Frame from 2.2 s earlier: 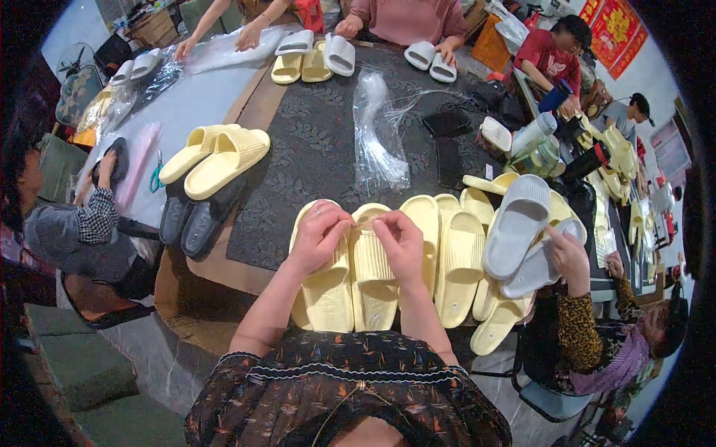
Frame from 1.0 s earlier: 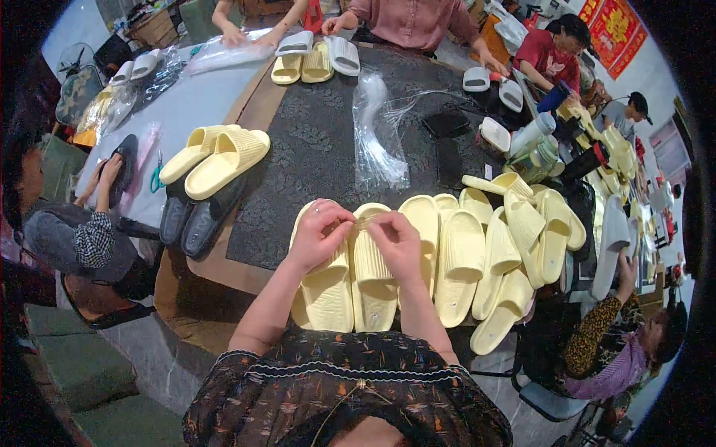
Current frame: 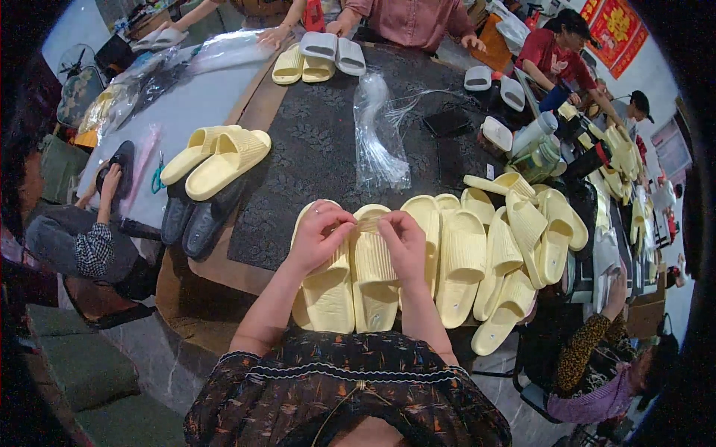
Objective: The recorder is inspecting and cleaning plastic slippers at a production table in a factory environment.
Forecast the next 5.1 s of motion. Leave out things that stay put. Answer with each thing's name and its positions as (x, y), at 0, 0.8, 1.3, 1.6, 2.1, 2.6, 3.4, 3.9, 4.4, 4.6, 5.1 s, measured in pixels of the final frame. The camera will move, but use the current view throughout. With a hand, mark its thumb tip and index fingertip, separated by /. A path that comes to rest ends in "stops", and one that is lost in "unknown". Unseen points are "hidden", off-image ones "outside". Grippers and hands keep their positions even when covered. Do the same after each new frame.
pair of yellow slippers: (355, 272) (354, 271) (348, 270) (349, 270) (342, 255) (520, 220) (554, 230) stops
pair of yellow slippers: hidden hidden (296, 311) (296, 311) (296, 311) (296, 311) (337, 269) (339, 273) (338, 270) (339, 272) (333, 280)
left hand: (350, 227)/(350, 222) (350, 227)/(350, 223) (333, 211)/(336, 211) (325, 207)/(330, 206) (312, 230)/(315, 230) (253, 226)/(254, 214) (313, 257)/(312, 214) (345, 224)/(340, 220) (343, 223)/(339, 217) (347, 217)/(346, 213) (352, 218)/(351, 211)
right hand: (377, 224)/(379, 221) (373, 225)/(375, 222) (394, 247)/(396, 248) (365, 292)/(372, 284) (338, 282)/(353, 271) (514, 242)/(525, 237) (559, 239)/(572, 238) (368, 226)/(372, 220) (349, 218)/(358, 204) (354, 214)/(364, 202) (365, 219)/(366, 215)

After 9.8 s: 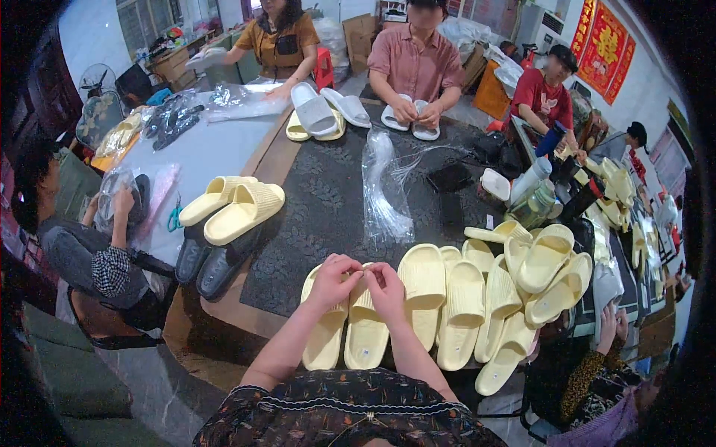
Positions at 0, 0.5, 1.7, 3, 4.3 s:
pair of yellow slippers: (346, 318) (346, 317) (337, 321) (450, 287) (563, 256)
pair of yellow slippers: (230, 208) (230, 208) (230, 208) (284, 227) (342, 308)
left hand: (360, 274)/(359, 269) (361, 272)/(360, 269) (336, 246)/(333, 237) (263, 214)/(268, 200) (344, 300)/(342, 283)
right hand: (372, 270)/(370, 269) (375, 267)/(374, 265) (355, 320)/(367, 316) (429, 305)/(447, 284) (370, 307)/(367, 283)

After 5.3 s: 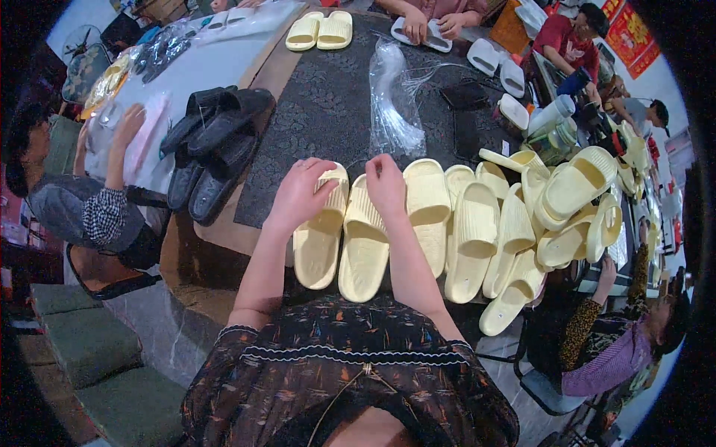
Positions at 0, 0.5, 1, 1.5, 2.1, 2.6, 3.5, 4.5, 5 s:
left hand: (337, 183)/(333, 169) (349, 163)/(350, 160) (354, 172)/(353, 166) (352, 170)/(351, 164) (350, 162)/(349, 158) (352, 163)/(352, 162) (352, 165)/(352, 164) (354, 169)/(356, 168) (356, 172)/(357, 172)
right hand: (369, 164)/(373, 166) (375, 158)/(381, 154) (383, 160)/(384, 160) (377, 163)/(381, 161) (367, 166)/(371, 167) (362, 168)/(366, 167) stops

